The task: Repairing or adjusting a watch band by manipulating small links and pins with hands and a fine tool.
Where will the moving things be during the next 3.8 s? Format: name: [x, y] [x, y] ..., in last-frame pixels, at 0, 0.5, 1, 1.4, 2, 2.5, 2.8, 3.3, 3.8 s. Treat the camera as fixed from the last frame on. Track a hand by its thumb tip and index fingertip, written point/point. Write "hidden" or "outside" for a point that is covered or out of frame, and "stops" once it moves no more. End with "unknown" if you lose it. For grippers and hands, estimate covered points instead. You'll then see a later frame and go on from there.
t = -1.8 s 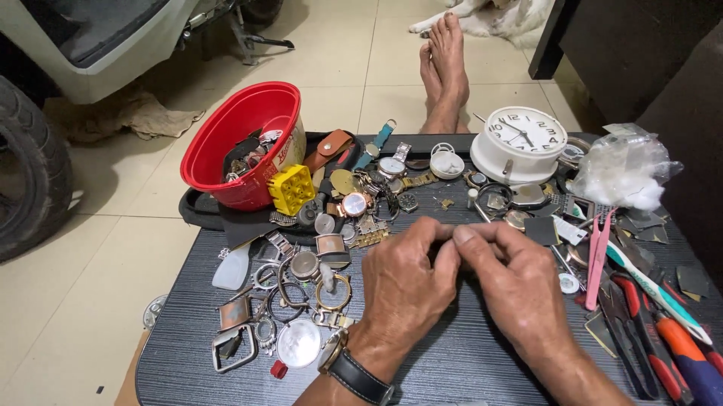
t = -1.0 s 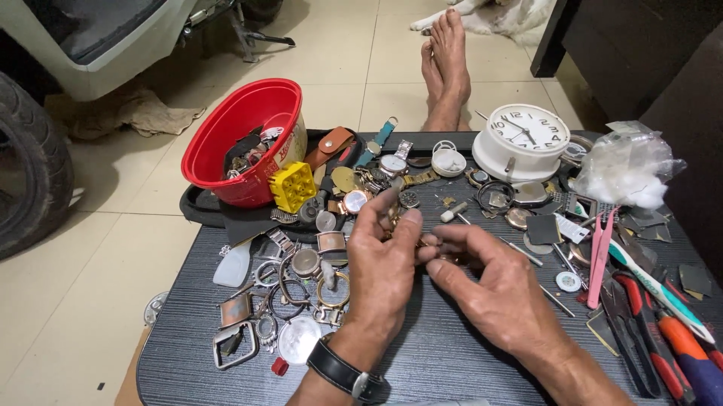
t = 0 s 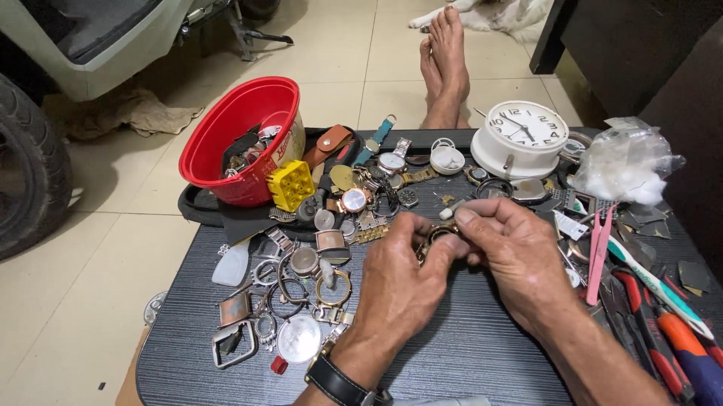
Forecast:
gold watch with blue dial: [441, 237] [348, 215] [387, 235] [391, 227] [443, 223] [442, 224] [441, 226] [443, 236] [438, 233]
left hand: [456, 241]/[437, 241] [347, 213]/[345, 205] [365, 212]/[368, 213] [390, 223]/[390, 212] [439, 226]/[446, 231] [437, 225]/[446, 231] [435, 223]/[440, 228] [435, 225]/[440, 233] [431, 231]/[433, 238]
right hand: [462, 222]/[459, 215] [384, 244]/[375, 232] [424, 240]/[429, 218] [428, 249]/[441, 244] [464, 209]/[455, 192] [458, 214]/[450, 200] [451, 220]/[448, 206] [449, 227]/[445, 211] [447, 233]/[439, 220]

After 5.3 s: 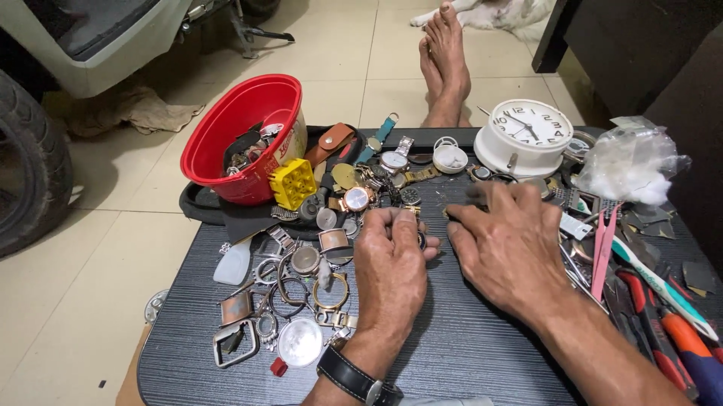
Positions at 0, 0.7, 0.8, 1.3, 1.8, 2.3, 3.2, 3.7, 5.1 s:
gold watch with blue dial: [420, 238] [410, 235] [408, 236] [410, 237] [479, 246] [462, 243] [455, 252] stops
left hand: [412, 216]/[416, 219] [397, 214]/[404, 219] [394, 214]/[400, 218] [399, 215]/[406, 220] [468, 242]/[471, 248] [456, 233]/[459, 234] [451, 227]/[457, 237] [453, 226]/[458, 233] [454, 229]/[460, 240]
right hand: [455, 229]/[451, 212] [482, 258]/[479, 243] [480, 255]/[478, 246] [468, 245]/[476, 255] [493, 243]/[488, 234] [482, 246]/[481, 224] [479, 242]/[494, 221] [479, 242]/[497, 222] [473, 247]/[490, 233]

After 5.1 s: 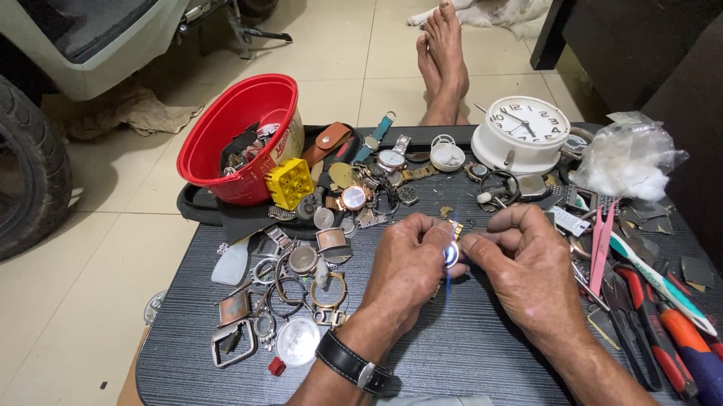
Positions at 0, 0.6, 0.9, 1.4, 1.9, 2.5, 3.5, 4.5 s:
right hand: [470, 245]/[487, 230] [485, 237]/[472, 217] [479, 241]/[462, 222] [477, 241]/[462, 223] [476, 239]/[475, 226] [474, 240]/[479, 216] [468, 241]/[472, 219] [469, 239]/[473, 220]

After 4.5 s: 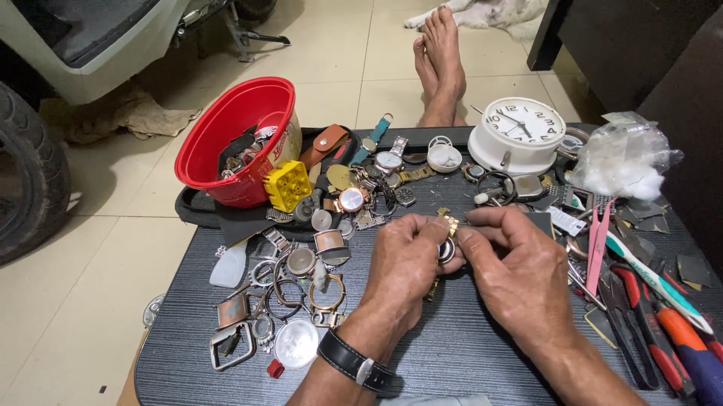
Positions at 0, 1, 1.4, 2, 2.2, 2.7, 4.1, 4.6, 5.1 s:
gold watch with blue dial: [445, 250] [437, 253] [431, 254] [421, 273] [424, 239] [363, 203] [418, 228] [417, 225] [420, 218]
left hand: [443, 222]/[451, 234] [445, 224]/[450, 239] [441, 228]/[447, 237] [440, 240]/[438, 250] [445, 245]/[436, 243] [386, 202]/[379, 193] [416, 236]/[404, 189] [425, 250]/[403, 193] [424, 241]/[413, 203]
right hand: [466, 240]/[470, 220] [464, 241]/[457, 226] [461, 240]/[451, 212] [456, 245]/[457, 223] [456, 249]/[464, 222] [461, 245]/[463, 232] [429, 252]/[429, 249] [452, 242]/[456, 240] [470, 237]/[473, 234]

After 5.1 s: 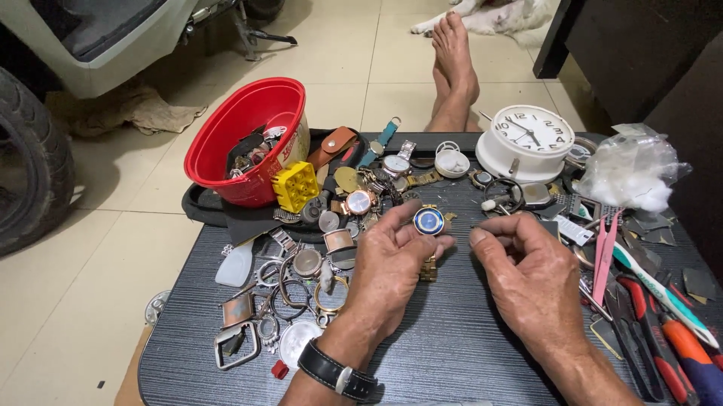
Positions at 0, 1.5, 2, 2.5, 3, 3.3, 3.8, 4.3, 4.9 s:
pink tweezers: [603, 259] hidden hidden [596, 255] [596, 246] [598, 224] [538, 200] [490, 199] [474, 174]
right hand: [478, 241]/[481, 239] [524, 176]/[531, 184] [577, 211]/[593, 207] [583, 257]/[612, 268] [579, 260]/[607, 271] [593, 246]/[612, 247] [540, 214]/[550, 209] [485, 205]/[494, 206] [469, 180]/[474, 182]

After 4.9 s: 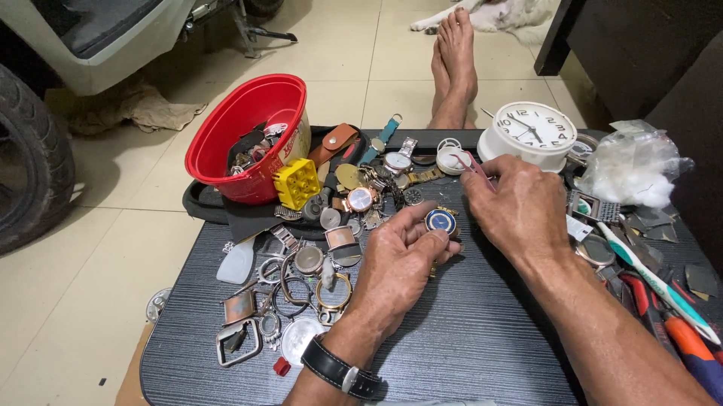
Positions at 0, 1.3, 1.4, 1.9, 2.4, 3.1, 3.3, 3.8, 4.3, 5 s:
pink tweezers: [477, 171] [484, 236] [495, 230] [504, 251] [504, 247] [500, 262] [498, 264] [495, 260] [486, 256] [479, 256]
small white cotton wad: hidden [471, 220] [471, 221] [469, 222] [469, 212] [452, 226] [452, 228] [448, 230] [445, 231] [450, 235]
left hand: [438, 238]/[429, 208] [447, 232]/[439, 205] [448, 232]/[438, 204] [447, 232]/[442, 205] [445, 229]/[442, 206] [444, 227]/[454, 229] [443, 228]/[453, 234] [456, 232]/[457, 236] [440, 219]/[449, 237] [444, 224]/[450, 245]
right hand: [472, 178]/[476, 179] [485, 249]/[490, 243] [496, 247]/[501, 243] [498, 262]/[511, 252] [503, 261]/[507, 254] [489, 275]/[499, 256] [485, 277]/[489, 257] [487, 273]/[489, 256] [480, 277]/[487, 258] [481, 278]/[476, 250]

